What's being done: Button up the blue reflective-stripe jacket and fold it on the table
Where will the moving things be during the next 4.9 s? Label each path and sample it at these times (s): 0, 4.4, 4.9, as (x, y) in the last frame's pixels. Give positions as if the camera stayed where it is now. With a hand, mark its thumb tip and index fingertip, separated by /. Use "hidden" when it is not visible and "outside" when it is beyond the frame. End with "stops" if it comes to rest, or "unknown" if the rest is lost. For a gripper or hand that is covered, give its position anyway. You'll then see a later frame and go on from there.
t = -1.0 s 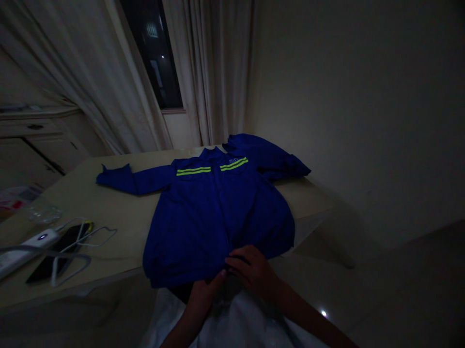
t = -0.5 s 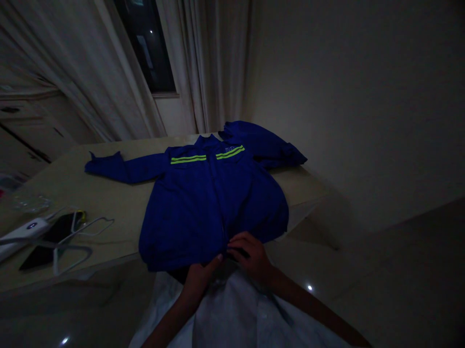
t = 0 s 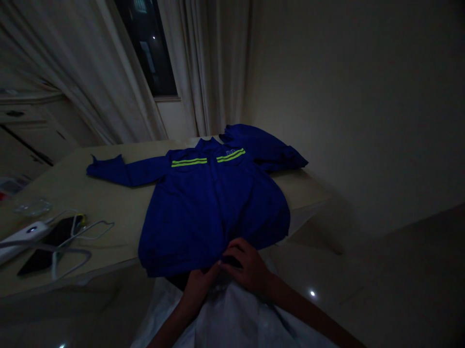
blue reflective-stripe jacket: (216, 201) (221, 200) (217, 191)
right hand: (222, 265)/(222, 256) (242, 158)/(243, 155) (261, 161)/(261, 158)

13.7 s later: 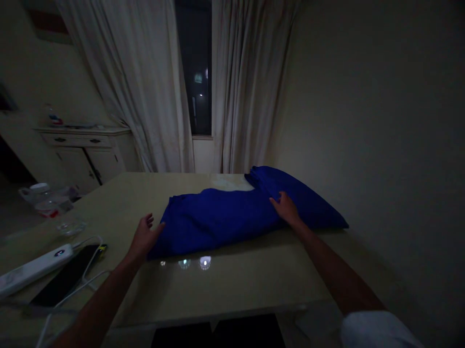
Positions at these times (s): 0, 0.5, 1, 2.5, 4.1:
blue reflective-stripe jacket: (218, 219) (218, 226) (219, 287) hidden hidden
plain blue folded garment: (302, 196) (302, 196) (302, 196) (289, 195) (238, 252)
right hand: (271, 197)/(277, 193) (268, 229)/(274, 214) (279, 240)/(283, 230) (287, 208)/(290, 194) (269, 206)/(276, 196)

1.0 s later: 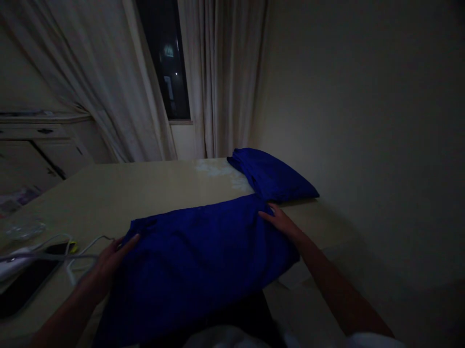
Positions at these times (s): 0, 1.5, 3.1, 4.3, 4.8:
plain blue folded garment: (275, 177) (270, 173) (222, 229) (190, 198) (161, 174)
left hand: (142, 230)/(139, 232) (244, 243)/(249, 246) (294, 282)/(303, 262) (154, 216)/(172, 203) (137, 184)/(140, 179)
right hand: (259, 213)/(263, 204) (267, 185)/(271, 171) (250, 184)/(257, 175) (238, 213)/(240, 189) (194, 184)/(202, 170)

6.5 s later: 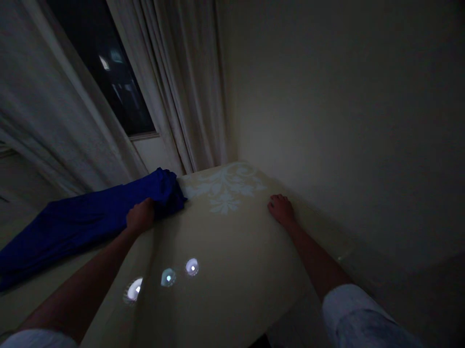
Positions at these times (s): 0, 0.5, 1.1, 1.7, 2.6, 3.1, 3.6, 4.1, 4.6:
blue reflective-stripe jacket: hidden (184, 254) (191, 256) (204, 288) (193, 291) (198, 293) (205, 283) (195, 265) (200, 270)
left hand: (153, 205)/(154, 205) (214, 234)/(215, 211) (129, 252)/(137, 238) (150, 258)/(148, 250) (57, 227)/(60, 226) (64, 236)/(60, 230) (142, 239)/(139, 234) (137, 217)/(126, 204) (147, 235)/(147, 228)
right hand: (271, 203)/(270, 199) (271, 202)/(270, 201) (243, 223)/(237, 217) (232, 230)/(233, 216) (196, 234)/(196, 222) (305, 195)/(312, 188) (230, 209)/(232, 197) (220, 183)/(219, 175) (193, 201)/(191, 194)

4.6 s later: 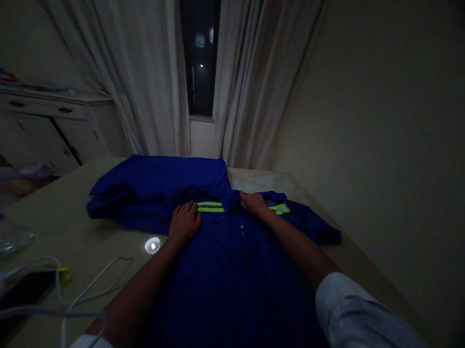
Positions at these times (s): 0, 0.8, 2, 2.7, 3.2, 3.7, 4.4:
blue reflective-stripe jacket: (236, 266) (231, 270) (232, 278) (240, 264) (241, 267) (247, 277) (248, 306)
left hand: (199, 212)/(198, 205) (199, 212)/(198, 206) (200, 213)/(198, 205) (228, 211)/(234, 201) (232, 213)/(236, 203) (233, 213)/(237, 205) (264, 298)/(257, 265)
right hand: (242, 197)/(241, 190) (235, 202)/(239, 201) (238, 206)/(238, 205) (240, 205)/(239, 205) (243, 216)/(239, 215) outside outside

